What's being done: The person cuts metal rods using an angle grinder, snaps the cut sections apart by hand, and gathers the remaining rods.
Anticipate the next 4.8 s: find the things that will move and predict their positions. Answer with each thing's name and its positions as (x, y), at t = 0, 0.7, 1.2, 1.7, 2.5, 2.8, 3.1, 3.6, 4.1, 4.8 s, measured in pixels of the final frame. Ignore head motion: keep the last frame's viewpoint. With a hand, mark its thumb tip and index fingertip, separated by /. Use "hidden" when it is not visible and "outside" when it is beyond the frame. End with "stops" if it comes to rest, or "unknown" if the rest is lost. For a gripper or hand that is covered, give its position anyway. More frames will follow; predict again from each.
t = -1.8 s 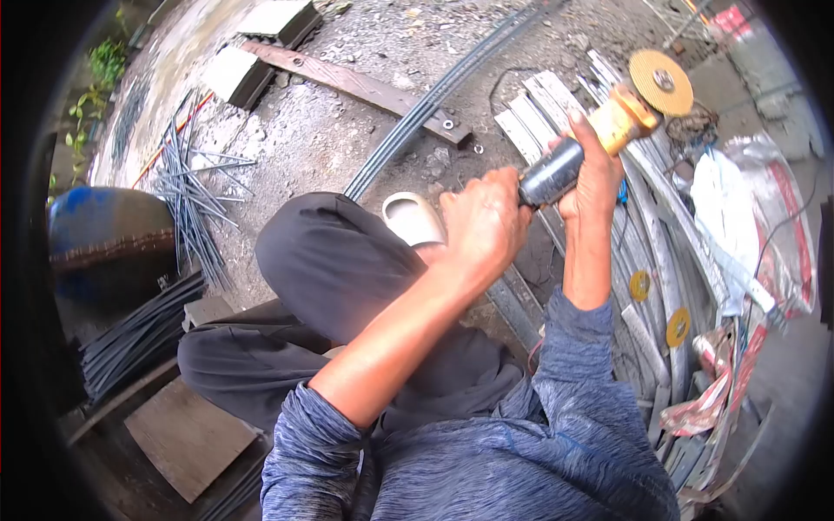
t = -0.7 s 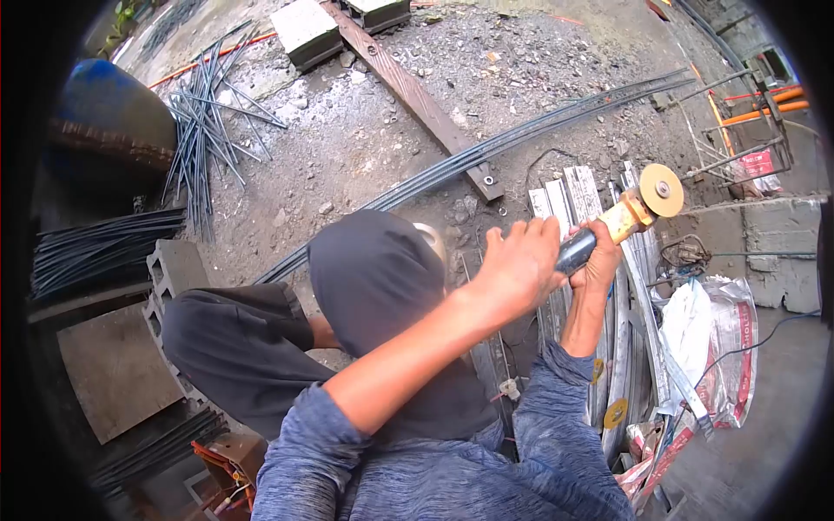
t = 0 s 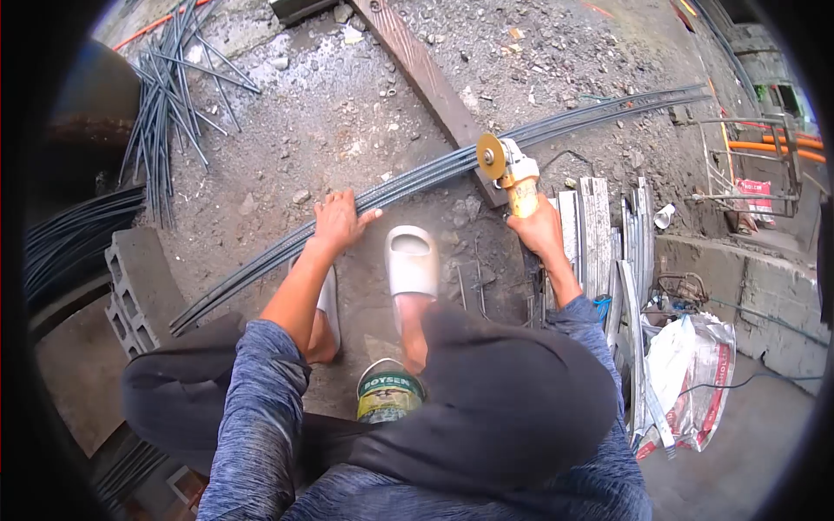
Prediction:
yellow and black angle grinder: (521, 194) (508, 173) (507, 173) (508, 173) (508, 171) (509, 174) (512, 178) (512, 183) (515, 188) (516, 192)
right hand: (513, 219)/(529, 206) (503, 195)/(519, 182) (505, 195)/(520, 181) (505, 195)/(520, 181) (503, 192)/(519, 177) (506, 194)/(522, 179) (508, 197)/(522, 182) (507, 202)/(523, 188) (509, 206)/(524, 192) (512, 213)/(526, 198)

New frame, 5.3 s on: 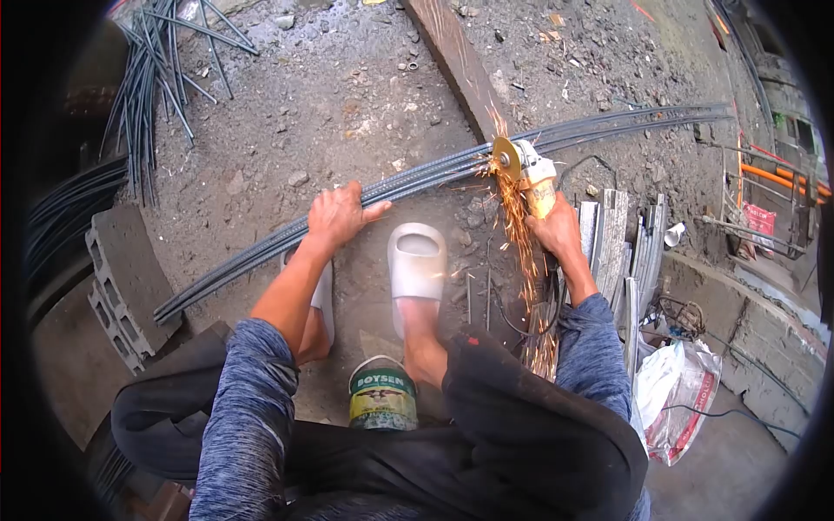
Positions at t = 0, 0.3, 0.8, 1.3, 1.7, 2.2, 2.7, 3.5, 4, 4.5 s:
yellow and black angle grinder: (541, 195) (537, 189) (536, 185) (536, 178) (537, 182) (540, 195) (543, 206) (538, 182) (535, 180) (541, 193)
right hand: (532, 219)/(550, 203) (531, 211)/(548, 198) (529, 207)/(546, 194) (528, 202)/(547, 189) (530, 203)/(547, 191) (533, 218)/(550, 203) (535, 227)/(553, 213) (529, 202)/(547, 192) (529, 202)/(547, 191) (533, 212)/(548, 201)

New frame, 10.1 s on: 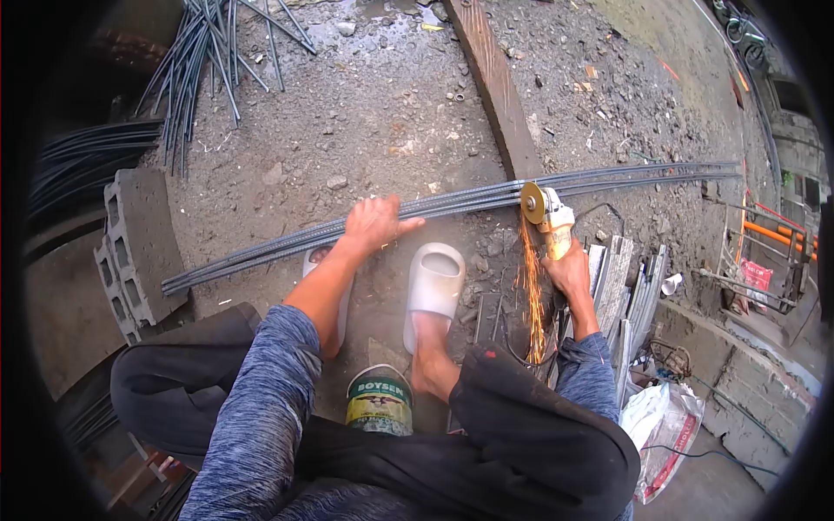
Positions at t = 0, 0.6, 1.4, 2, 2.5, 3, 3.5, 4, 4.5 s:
yellow and black angle grinder: (558, 240) (557, 224) (556, 219) (559, 228) (558, 244) (557, 221) (557, 219) (559, 226) (559, 240)
right hand: (548, 258)/(565, 248) (547, 245)/(565, 235) (547, 239)/(566, 231) (549, 248)/(567, 236) (548, 262)/(567, 252) (547, 241)/(565, 232) (549, 237)/(566, 229) (548, 246)/(568, 236) (549, 260)/(567, 249)

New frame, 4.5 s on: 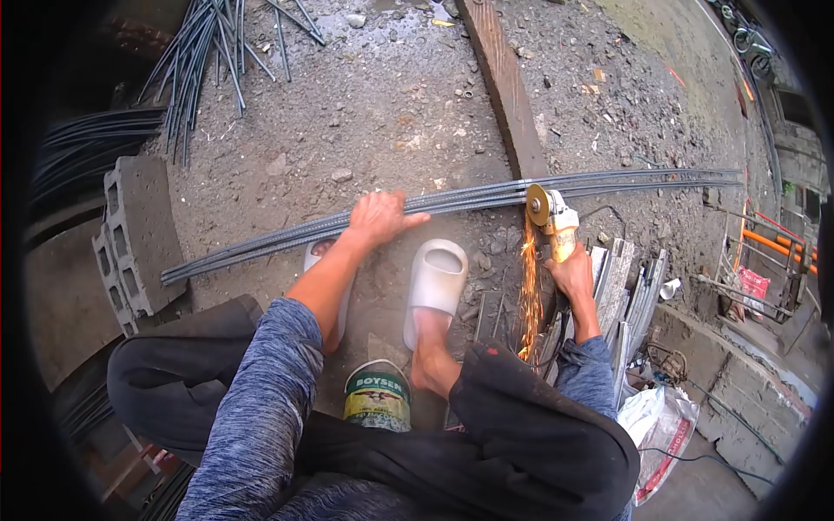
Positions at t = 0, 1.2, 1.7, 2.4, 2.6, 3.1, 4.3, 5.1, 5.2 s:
yellow and black angle grinder: (563, 241) (560, 219) (563, 228) (561, 243) (561, 232) (561, 220) (567, 265) (626, 301) (630, 307)
left hand: (428, 219)/(393, 208) (427, 219)/(393, 209) (427, 218)/(392, 210) (428, 219)/(393, 208) (428, 219)/(393, 208) (427, 219)/(393, 209) (428, 219)/(395, 209) (546, 341)/(542, 325) (548, 346)/(544, 329)
right hand: (552, 260)/(571, 250) (551, 239)/(570, 229) (552, 249)/(570, 238) (550, 260)/(568, 250) (551, 250)/(569, 242) (550, 238)/(569, 229) (553, 283)/(570, 275) (616, 288)/(611, 288) (618, 288)/(615, 290)

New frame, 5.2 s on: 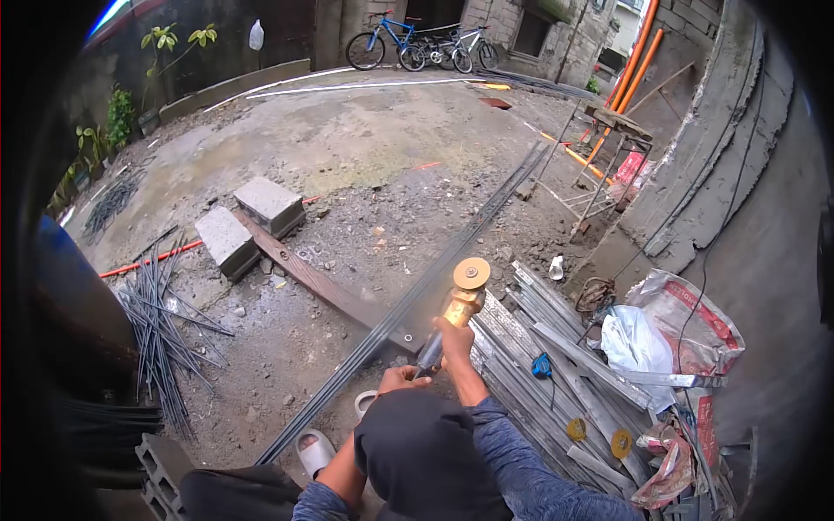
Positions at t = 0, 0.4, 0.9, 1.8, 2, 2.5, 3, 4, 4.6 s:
yellow and black angle grinder: (455, 317) (461, 322) (513, 357) (559, 410) (559, 408) (555, 410) (554, 411) (576, 407) (576, 407)
left hand: (429, 381)/(424, 377) (432, 387)/(427, 378) (224, 365)/(213, 363) (197, 397)/(193, 404) (196, 401)/(192, 408) (196, 403)/(192, 408) (194, 406)/(189, 412) (194, 406)/(190, 412) (199, 417)/(193, 426)
right hand: (438, 319)/(442, 321) (441, 317)/(444, 322) (482, 365)/(497, 359) (545, 412)/(549, 410) (543, 410)/(548, 409) (543, 409)/(549, 411) (542, 410)/(549, 415) (474, 375)/(488, 348) (336, 290)/(327, 266)

